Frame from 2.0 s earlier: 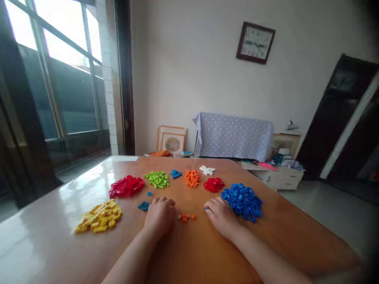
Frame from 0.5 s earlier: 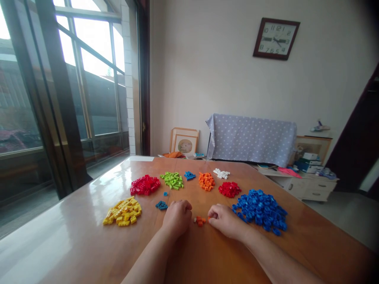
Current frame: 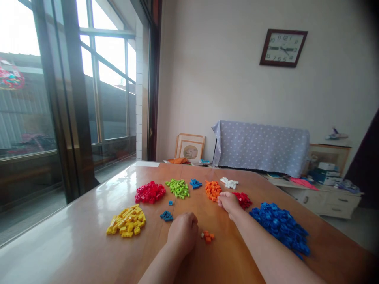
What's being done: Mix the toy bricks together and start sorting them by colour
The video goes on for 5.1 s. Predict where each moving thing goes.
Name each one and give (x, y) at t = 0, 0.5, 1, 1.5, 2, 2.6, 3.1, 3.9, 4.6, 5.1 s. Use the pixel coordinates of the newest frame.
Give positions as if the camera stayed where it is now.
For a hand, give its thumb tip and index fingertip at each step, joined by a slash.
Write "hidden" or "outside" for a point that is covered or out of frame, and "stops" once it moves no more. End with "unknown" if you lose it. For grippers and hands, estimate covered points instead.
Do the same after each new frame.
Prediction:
small orange brick: (212, 235) (212, 235) (213, 236) (218, 207) (220, 198) hidden hidden hidden hidden hidden
small orange brick: (207, 234) (207, 234) (207, 234) (207, 234) (207, 234) (207, 234) (208, 233) (221, 199) hidden hidden
small orange brick: (208, 239) (208, 239) (208, 239) (208, 239) (208, 239) (208, 239) (208, 239) (208, 239) (208, 237) (216, 209)
right hand: (218, 199)/(219, 195) (219, 205)/(218, 201) (218, 239)/(213, 235) (218, 210)/(219, 206) (218, 195)/(219, 195) (215, 222)/(210, 218) (213, 236)/(208, 234) (219, 198)/(221, 195) (209, 239)/(210, 238) (216, 208)/(217, 209)

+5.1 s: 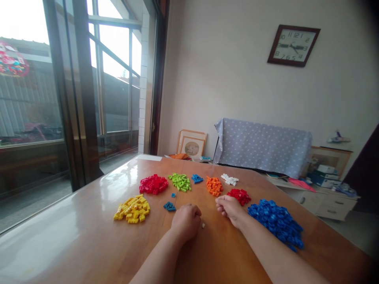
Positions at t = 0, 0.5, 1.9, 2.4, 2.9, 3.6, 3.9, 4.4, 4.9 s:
small orange brick: (217, 203) (217, 193) hidden hidden hidden hidden hidden hidden hidden
small white brick: (203, 225) (203, 225) (217, 200) hidden hidden (217, 201) (215, 202) (218, 202) (229, 168)
left hand: (195, 218)/(200, 217) (195, 218)/(200, 218) (193, 216)/(199, 214) (193, 214)/(198, 213) (193, 213)/(198, 213) (191, 212)/(197, 213) (193, 212)/(198, 213) (204, 205)/(198, 211) (201, 207)/(196, 212)
right hand: (217, 201)/(218, 202) (217, 191)/(218, 191) (220, 201)/(220, 201) unknown

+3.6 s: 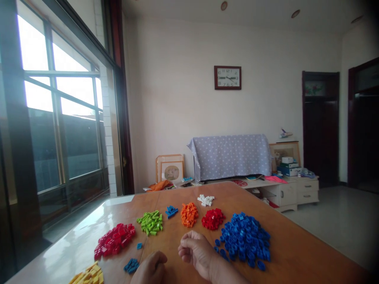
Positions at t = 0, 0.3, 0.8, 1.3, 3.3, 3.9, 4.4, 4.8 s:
small white brick: (182, 242) (181, 243) (182, 243) (188, 198) hidden hidden hidden hidden
left hand: (157, 267)/(166, 265) (159, 266)/(166, 265) (171, 251)/(166, 262) (169, 255)/(164, 264) (169, 253)/(165, 263) (169, 254)/(165, 264) (170, 252)/(165, 263) (174, 246)/(173, 253)
right hand: (184, 244)/(185, 241) (182, 241)/(184, 244) (182, 241)/(184, 244) (187, 197)/(190, 200) (205, 204)/(208, 205) (195, 198)/(196, 201) (242, 195)/(243, 200) (256, 205)/(255, 212)

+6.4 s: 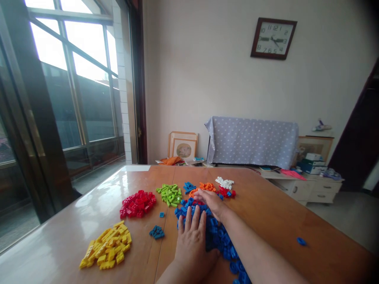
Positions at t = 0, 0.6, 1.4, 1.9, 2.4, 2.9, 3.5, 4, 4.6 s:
pile of large blue bricks: (216, 234) (208, 235) (206, 229) (206, 230) (205, 231) (205, 232) (200, 234) (194, 233) (199, 247)
pile of orange bricks: (203, 191) (203, 190) (203, 190) (203, 190) (203, 191) (197, 192) (192, 195) (193, 198) (189, 209)
small pile of red bricks: (205, 203) (208, 198) (208, 198) (208, 198) (220, 202) (225, 221) (225, 227) stops
pile of white bricks: (224, 182) (224, 182) (224, 182) (224, 182) (217, 194) (212, 213) (205, 221) stops
small pile of thin blue bricks: (189, 187) (189, 187) (189, 187) (189, 187) (189, 187) (189, 187) (189, 187) (186, 188) (184, 203)
left hand: (218, 252)/(207, 212) (233, 265)/(229, 229) (216, 250)/(218, 223) unknown

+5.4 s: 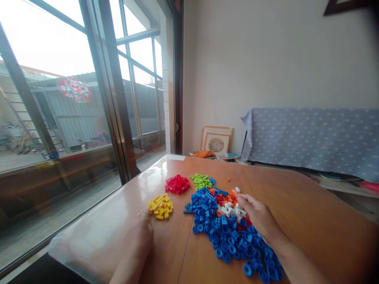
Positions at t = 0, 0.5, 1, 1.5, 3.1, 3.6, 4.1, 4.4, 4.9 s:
pile of large blue bricks: (226, 232) (227, 232) (217, 228) (216, 224) (217, 210) (217, 210) (218, 198) (219, 189) (219, 189)
pile of yellow bricks: (160, 207) (163, 207) (163, 207) (193, 200) (203, 188) stops
pile of crimson bricks: (177, 185) (177, 185) (177, 185) (177, 185) (179, 185) (193, 196) (204, 195) stops
pile of white bricks: (232, 211) (229, 209) (224, 208) (236, 209) (236, 209) (236, 209) (232, 204) (233, 192) (233, 192)
left hand: (148, 218)/(151, 210) (198, 200)/(198, 188) (156, 195)/(146, 194) (198, 200)/(194, 197) (181, 170)/(182, 175) (205, 175)/(207, 178) (217, 174)/(221, 175) (171, 168)/(170, 173) (199, 175)/(196, 172)
right hand: (240, 198)/(235, 197) (242, 209)/(238, 207) (224, 226)/(220, 213) (221, 256)/(214, 220) unknown

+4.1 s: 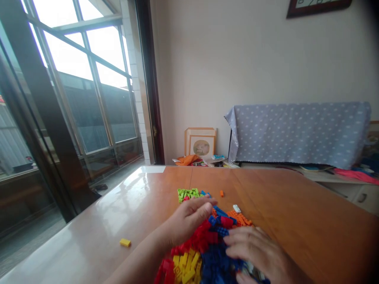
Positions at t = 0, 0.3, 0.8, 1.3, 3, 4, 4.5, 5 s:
pile of large blue bricks: (218, 256) (221, 255) (221, 255) (221, 255) hidden hidden (293, 269) (301, 280)
pile of yellow bricks: (187, 267) (187, 267) (187, 267) (187, 267) hidden hidden hidden outside
pile of crimson bricks: (192, 241) (192, 236) (192, 236) (197, 254) (207, 257) (202, 270) (199, 280) (208, 267)
pile of lime green bricks: (189, 194) (189, 194) (188, 200) (213, 216) (221, 227) (194, 245) (198, 257) (192, 264)
pile of white bricks: (249, 272) (251, 255) (251, 255) (251, 255) hidden (267, 237) stops
small pile of thin blue bricks: (221, 213) (221, 213) (216, 214) hidden (235, 206) stops
left hand: (211, 205)/(216, 202) (139, 193)/(139, 199) (182, 197)/(179, 192) (217, 213)/(217, 203) (223, 217)/(220, 219) (279, 279)/(265, 273) (224, 204)/(226, 212) (228, 231)/(227, 235)
right hand: (240, 270)/(226, 258) (216, 189)/(211, 190) (185, 204)/(183, 197) (225, 227)/(218, 224) unknown

